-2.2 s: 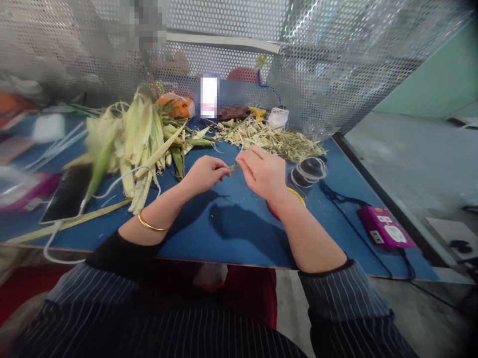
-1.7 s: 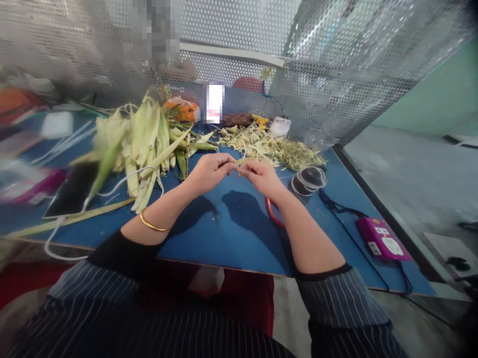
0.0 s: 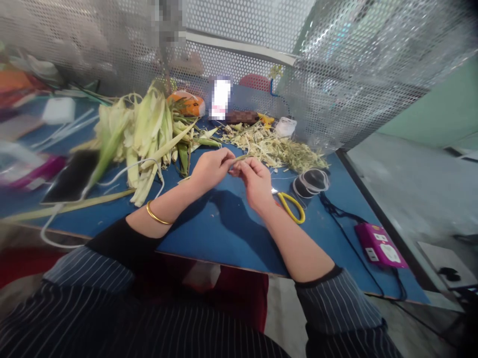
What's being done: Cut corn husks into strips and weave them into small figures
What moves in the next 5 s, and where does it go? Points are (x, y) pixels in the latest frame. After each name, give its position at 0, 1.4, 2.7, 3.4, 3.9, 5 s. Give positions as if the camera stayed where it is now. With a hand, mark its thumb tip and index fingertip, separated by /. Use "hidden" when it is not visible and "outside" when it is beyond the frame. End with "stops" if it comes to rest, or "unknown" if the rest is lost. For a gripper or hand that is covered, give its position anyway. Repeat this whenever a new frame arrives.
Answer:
bundle of corn husk strips: (236, 160) (233, 155) (248, 195) (231, 162) (230, 169) (234, 168)
left hand: (233, 162)/(234, 165) (233, 158)/(233, 160) (241, 193)/(242, 194) (231, 163)/(234, 164) (227, 171)/(232, 174) (234, 170)/(239, 171)
right hand: (241, 164)/(241, 171) (238, 169)/(238, 176) (247, 171)/(249, 178) (239, 172)/(238, 179) (235, 173)/(234, 181) (240, 167)/(239, 175)

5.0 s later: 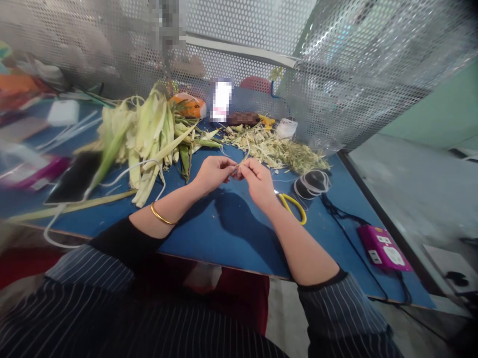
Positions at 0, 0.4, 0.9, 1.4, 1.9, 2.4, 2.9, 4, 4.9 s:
bundle of corn husk strips: (235, 169) (234, 161) (236, 168) (235, 173) (219, 185) (222, 188) (224, 189) (221, 193) (220, 194)
left hand: (235, 170)/(240, 172) (234, 164)/(235, 166) (236, 170)/(239, 174) (236, 173)/(240, 175) (233, 168)/(234, 163) (237, 169)/(237, 165) (238, 175)/(238, 166) (236, 174)/(235, 177) (232, 172)/(230, 175)
right hand: (241, 168)/(240, 176) (242, 168)/(243, 168) (241, 168)/(239, 175) (243, 167)/(242, 175) (235, 175)/(233, 176) (236, 174)/(233, 177) (240, 176)/(239, 178) (241, 178)/(240, 175) (235, 183)/(242, 188)

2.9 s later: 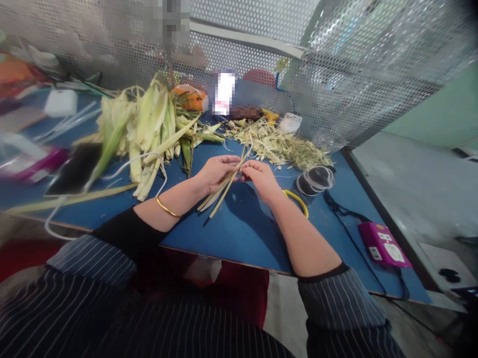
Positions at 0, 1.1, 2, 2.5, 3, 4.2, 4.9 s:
bundle of corn husk strips: (226, 184) (223, 189) (221, 189) (220, 190) (216, 197) stops
left hand: (240, 170)/(241, 161) (239, 170)/(237, 172) (235, 167)/(232, 170) (234, 164)/(232, 167) (240, 175)/(238, 179) (241, 175)/(238, 179) (239, 177)/(238, 175)
right hand: (243, 171)/(242, 173) (243, 174)/(242, 170) (237, 179)/(244, 183) (238, 172)/(243, 182) (243, 181)/(244, 186) (237, 180)/(241, 183) (243, 172)/(241, 172)

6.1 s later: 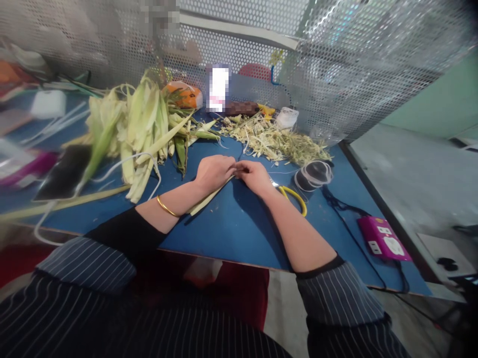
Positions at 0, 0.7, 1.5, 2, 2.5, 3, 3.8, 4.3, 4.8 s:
left hand: (233, 168)/(231, 169) (232, 165)/(230, 166) (232, 165)/(231, 167) (223, 166)/(223, 170) (233, 161)/(229, 166) (232, 166)/(229, 171) (236, 176)/(236, 177) (237, 170)/(236, 171) (237, 168)/(233, 169)
right hand: (237, 174)/(230, 170) (238, 168)/(238, 168) (240, 165)/(239, 167) (242, 164)/(243, 165) (239, 165)/(240, 166) (236, 169)/(237, 172) (238, 166)/(235, 168) (238, 173)/(235, 170) (237, 172)/(239, 173)

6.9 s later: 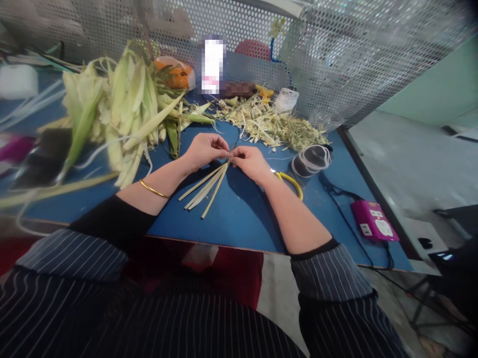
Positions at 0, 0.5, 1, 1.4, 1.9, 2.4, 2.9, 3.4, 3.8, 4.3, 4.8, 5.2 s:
left hand: (232, 155)/(228, 153) (225, 153)/(229, 152) (224, 151)/(228, 152) (227, 151)/(229, 152) (226, 151)/(228, 153) (227, 152)/(230, 153) (221, 146)/(220, 151) (217, 141)/(215, 148) (223, 141)/(220, 146) (227, 145)/(222, 150) (225, 143)/(223, 149) (236, 140)/(231, 149)
right hand: (230, 159)/(230, 161) (230, 158)/(232, 161) (229, 155)/(231, 159) (231, 156)/(229, 154) (235, 152)/(235, 158) (233, 149)/(235, 154) (241, 151)/(243, 154) (233, 146)/(237, 151) (230, 157)/(232, 162) (229, 149)/(231, 156) (230, 151)/(231, 156) (232, 143)/(234, 152)

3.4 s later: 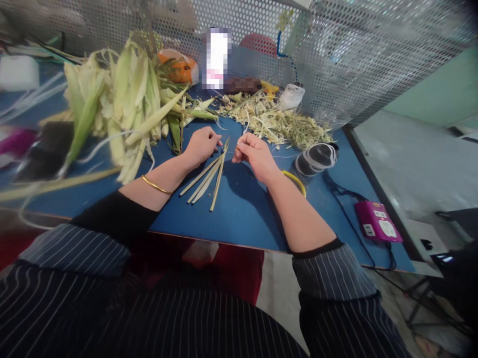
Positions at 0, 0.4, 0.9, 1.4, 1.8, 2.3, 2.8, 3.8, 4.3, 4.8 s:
bundle of corn husk strips: (211, 175) (212, 177) (211, 177) (213, 175) (214, 172) (212, 161) (212, 155) (202, 135) stops
red and yellow handled scissors: (286, 180) (286, 180) (286, 180) (286, 180) (286, 180) (286, 180) (286, 180) (269, 171) (247, 172) (242, 169)
left hand: (220, 138)/(218, 144) (226, 137)/(223, 143) (230, 142)/(225, 146) (228, 139)/(226, 146) (240, 137)/(234, 146) (236, 144)/(234, 147) (235, 140)/(230, 143) (220, 123)/(219, 128) stops
right hand: (237, 142)/(241, 148) (233, 154)/(235, 159) (232, 146)/(235, 153) (234, 147)/(234, 153) (236, 140)/(238, 149) (244, 134)/(245, 136) (233, 143)/(235, 141) (275, 169)/(256, 168) (272, 151)/(231, 166) (263, 149)/(225, 161)

